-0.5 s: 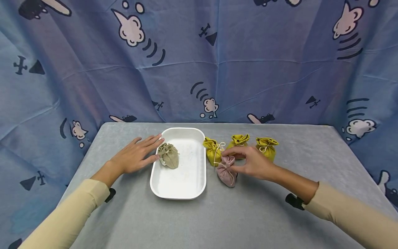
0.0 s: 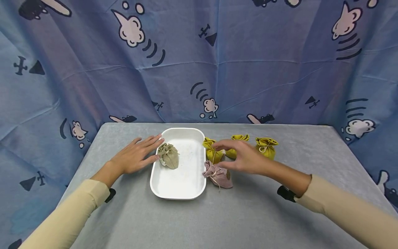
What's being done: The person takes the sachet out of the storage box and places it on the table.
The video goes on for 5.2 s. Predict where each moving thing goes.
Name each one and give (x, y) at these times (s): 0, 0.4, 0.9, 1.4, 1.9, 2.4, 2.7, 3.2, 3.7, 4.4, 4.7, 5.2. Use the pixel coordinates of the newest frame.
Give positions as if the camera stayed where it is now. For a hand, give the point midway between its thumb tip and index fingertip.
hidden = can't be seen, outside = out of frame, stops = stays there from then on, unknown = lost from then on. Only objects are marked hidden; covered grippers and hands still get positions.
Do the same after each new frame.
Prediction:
beige drawstring sachet with a flower: (169, 156) (169, 156) (169, 156) (169, 156) (169, 156) (169, 156) (168, 156) (170, 156) (175, 152) (189, 151) (202, 149) (218, 152)
right hand: (221, 156) (207, 152) (189, 149) (177, 148) (170, 148) (167, 150) (169, 148) (173, 146) (179, 140) (194, 138) (209, 135) (228, 137)

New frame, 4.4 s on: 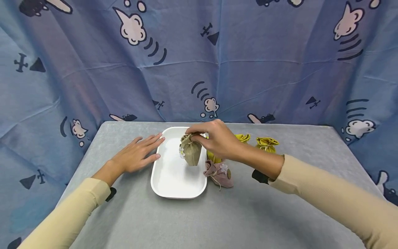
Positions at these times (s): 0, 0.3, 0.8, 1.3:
beige drawstring sachet with a flower: (191, 150) (204, 148) (219, 151) (233, 152)
right hand: (195, 137) (211, 134) (230, 137) (245, 138)

